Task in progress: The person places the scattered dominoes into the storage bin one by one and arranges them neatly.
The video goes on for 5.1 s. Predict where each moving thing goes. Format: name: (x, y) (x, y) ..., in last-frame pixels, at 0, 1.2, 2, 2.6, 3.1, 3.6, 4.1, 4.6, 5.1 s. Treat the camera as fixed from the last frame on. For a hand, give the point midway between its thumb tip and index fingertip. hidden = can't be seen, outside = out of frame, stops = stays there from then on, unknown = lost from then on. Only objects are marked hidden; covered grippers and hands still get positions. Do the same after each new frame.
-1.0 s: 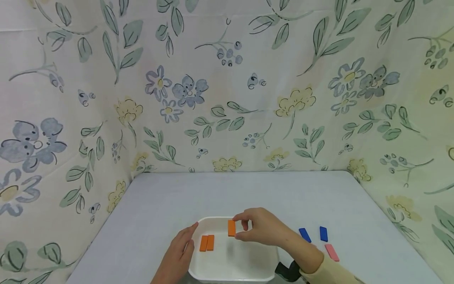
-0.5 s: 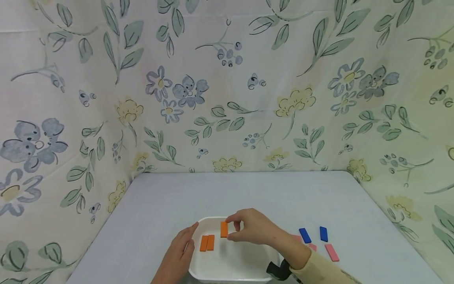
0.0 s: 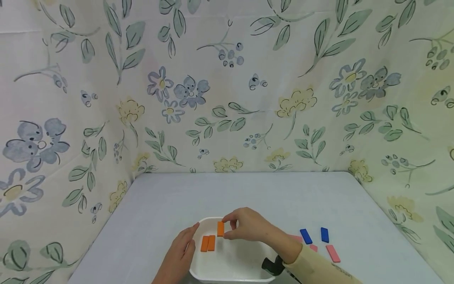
orange domino: (221, 229) (220, 240) stops
right hand: (222, 232) (221, 243) (222, 245) (221, 243) (226, 233) (237, 230) (253, 232) (265, 234) (279, 227)

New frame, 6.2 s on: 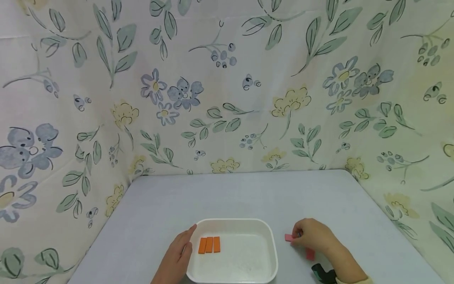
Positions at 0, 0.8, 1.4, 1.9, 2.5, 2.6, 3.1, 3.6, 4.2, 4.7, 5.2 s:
pink domino: (290, 238) (291, 239) (288, 234) (282, 227) (260, 234) (256, 235) (236, 242) (216, 253) (205, 263) (199, 266) (199, 264)
right hand: (294, 243) (292, 241) (291, 236) (283, 230) (261, 236) (257, 237) (236, 245) (217, 257) (206, 267) (199, 270) (198, 268)

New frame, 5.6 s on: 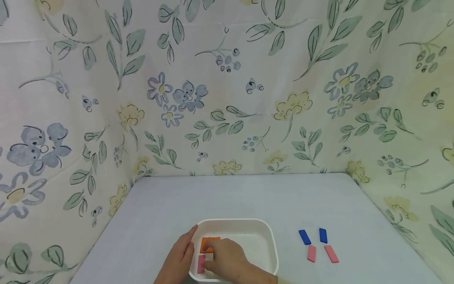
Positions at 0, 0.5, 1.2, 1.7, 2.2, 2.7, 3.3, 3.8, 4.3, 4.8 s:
blue domino: (305, 237) (305, 237) (305, 237) (305, 237) (305, 237) (305, 237) (305, 234) (301, 229) stops
right hand: (203, 262) (219, 253) (245, 239) (266, 225) (278, 224) (294, 228) (302, 235) (299, 231) (303, 234) (303, 233)

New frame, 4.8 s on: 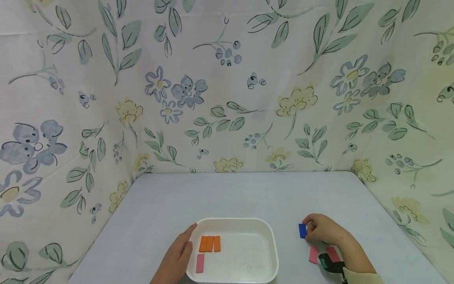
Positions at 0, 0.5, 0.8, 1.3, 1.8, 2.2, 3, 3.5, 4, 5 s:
blue domino: (302, 230) (297, 229) (294, 228) (287, 229) (276, 235) (265, 241) (235, 246) (218, 253) (211, 264) (207, 263)
right hand: (305, 234) (300, 233) (296, 232) (288, 233) (277, 236) (267, 243) (236, 250) (219, 258) (211, 268) (208, 267)

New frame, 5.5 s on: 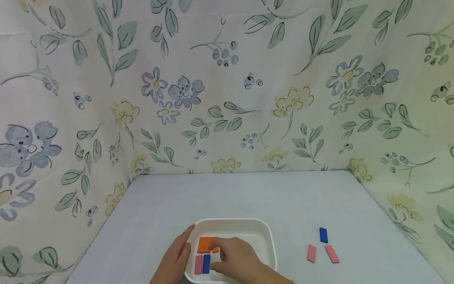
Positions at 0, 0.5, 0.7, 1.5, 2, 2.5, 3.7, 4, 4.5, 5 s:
right hand: (207, 262) (221, 259) (227, 251) (263, 224) (284, 215) (302, 216) (320, 231) (319, 231) (324, 234) (323, 236)

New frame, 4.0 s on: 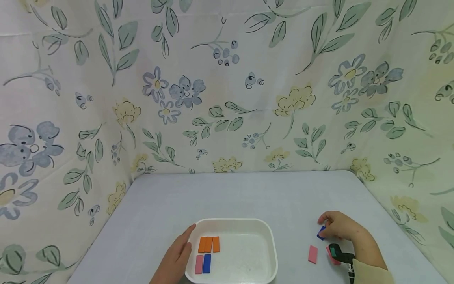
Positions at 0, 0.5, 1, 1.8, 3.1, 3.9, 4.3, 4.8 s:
blue domino: (321, 233) (322, 231) (321, 231) (317, 221) (285, 227) (272, 231) (265, 235) (255, 240)
right hand: (321, 232) (325, 235) (324, 237) (320, 225) (285, 231) (273, 235) (266, 239) (255, 244)

